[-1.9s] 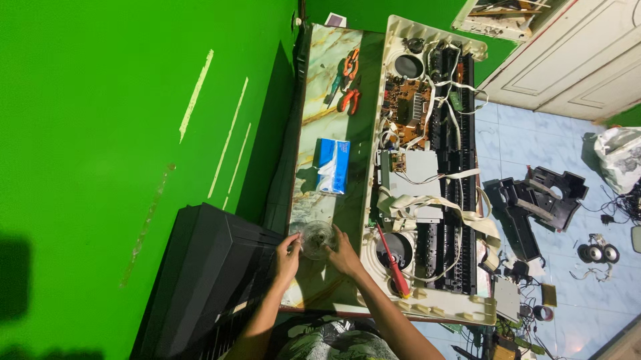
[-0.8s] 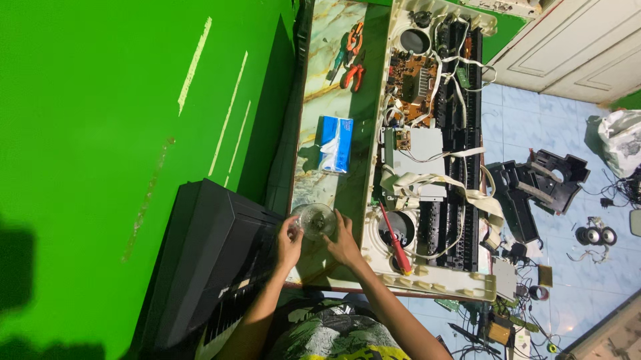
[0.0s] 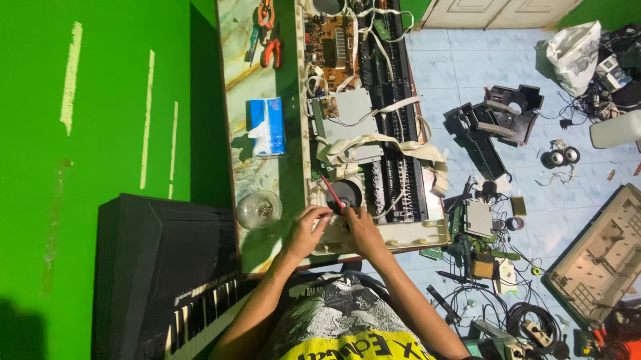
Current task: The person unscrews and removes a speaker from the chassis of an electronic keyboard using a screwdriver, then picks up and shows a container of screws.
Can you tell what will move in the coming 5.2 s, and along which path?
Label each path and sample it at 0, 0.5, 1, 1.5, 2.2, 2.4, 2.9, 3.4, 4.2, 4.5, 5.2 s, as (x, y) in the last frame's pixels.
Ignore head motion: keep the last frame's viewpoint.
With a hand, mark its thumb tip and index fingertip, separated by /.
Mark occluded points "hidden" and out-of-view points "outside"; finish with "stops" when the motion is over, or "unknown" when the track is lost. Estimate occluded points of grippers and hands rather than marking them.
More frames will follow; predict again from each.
red screwdriver with yellow cap: (338, 200) (351, 206) (371, 202) (364, 204) (364, 203) (366, 203) (360, 198) (347, 205) (371, 204) (375, 200) (377, 201)
small round black speaker: (335, 207) (335, 207) (343, 206) (344, 206) (348, 203) (348, 203) (345, 222) (343, 222) (345, 212) stops
left hand: (327, 219)/(329, 213) (332, 212)/(337, 209) (335, 218)/(335, 209) (338, 213)/(339, 197) (342, 210)/(340, 197) (348, 210)/(342, 195) (351, 229)/(344, 213) (349, 230)/(340, 212) (347, 219)/(345, 205) (345, 214)/(342, 199) (345, 211)/(339, 202)
right hand: (346, 229)/(345, 212) (358, 217)/(360, 206) (380, 199)/(385, 200) (375, 213)/(381, 214) (373, 218)/(375, 210) (375, 219)/(377, 212) (370, 214)/(370, 204) (356, 215)/(354, 200) (372, 208)/(380, 195) (376, 208)/(383, 192) (379, 202)/(383, 190)

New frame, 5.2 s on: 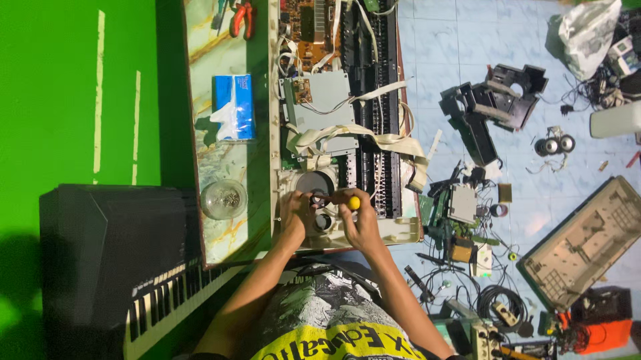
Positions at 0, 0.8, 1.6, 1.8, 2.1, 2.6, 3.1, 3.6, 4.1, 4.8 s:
red screwdriver with yellow cap: (344, 201) (344, 193) (337, 194) (336, 192) (334, 189) (329, 189) (329, 187) (333, 186) (326, 195) (323, 195)
right hand: (343, 204)/(348, 191) (341, 196)/(344, 183) (334, 198)/(337, 184) (331, 196)/(336, 181) (330, 192)/(334, 178) (324, 192)/(328, 179) (325, 191)/(330, 177) (329, 189)/(333, 177) (321, 199)/(326, 186) (319, 199)/(324, 184)

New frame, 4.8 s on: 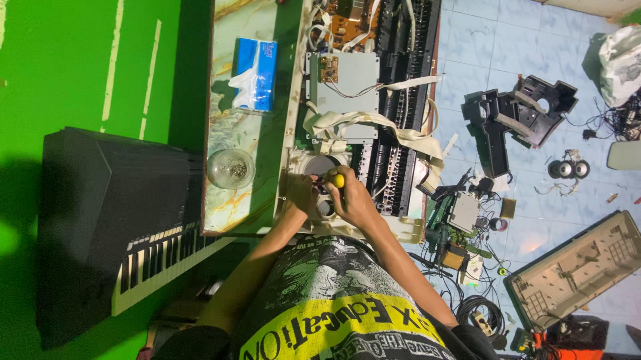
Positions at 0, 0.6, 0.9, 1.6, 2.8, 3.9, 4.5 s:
left hand: (315, 188)/(314, 179) (314, 188)/(314, 179) (314, 187)/(314, 178) (317, 188)/(322, 176) (319, 170)/(317, 173) (314, 179)/(319, 168) (318, 182)/(315, 176)
right hand: (329, 185)/(337, 170) (332, 185)/(340, 171) (329, 187)/(335, 174) (322, 189)/(329, 173) (320, 190)/(334, 177) (321, 188)/(340, 182) (334, 187)/(344, 183)

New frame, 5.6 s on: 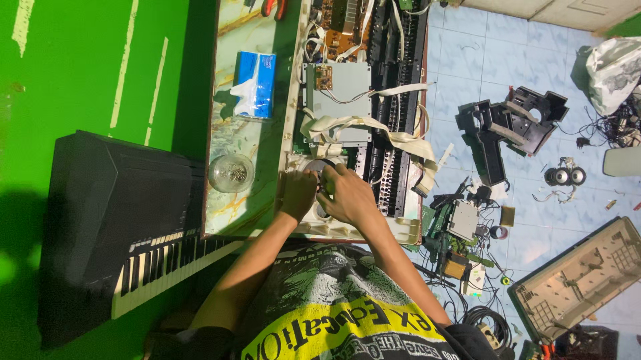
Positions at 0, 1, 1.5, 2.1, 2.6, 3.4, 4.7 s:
right hand: (318, 194)/(326, 173) (327, 184)/(333, 164) (331, 189)/(339, 177) (331, 176)/(341, 172) (329, 186)/(330, 166) (325, 193)/(328, 158) (329, 186)/(334, 164)

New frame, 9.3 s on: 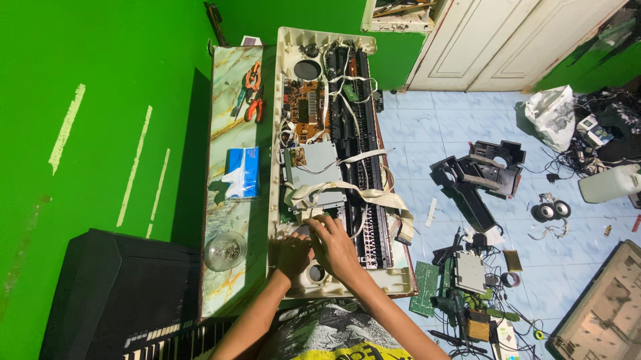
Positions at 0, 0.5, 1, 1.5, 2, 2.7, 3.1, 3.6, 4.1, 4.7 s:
red screwdriver with yellow cap: hidden hidden hidden hidden hidden (315, 236) (315, 239) (340, 236) (310, 238) (290, 242)
left hand: (314, 249)/(310, 244) (312, 249)/(310, 245) (312, 250)/(310, 243) (314, 248)/(309, 242) (312, 248)/(311, 243) (312, 249)/(310, 243) (311, 250)/(309, 246) (312, 241)/(307, 244) (305, 250)/(303, 247) (272, 258)/(269, 254)
right hand: (313, 236)/(308, 219) (312, 239)/(311, 215) (314, 236)/(314, 216) (316, 235)/(312, 212) (309, 239)/(309, 221) (310, 243)/(310, 221) (309, 247)/(314, 228) (332, 232)/(341, 225) (314, 263)/(321, 258) (295, 256)/(295, 248)

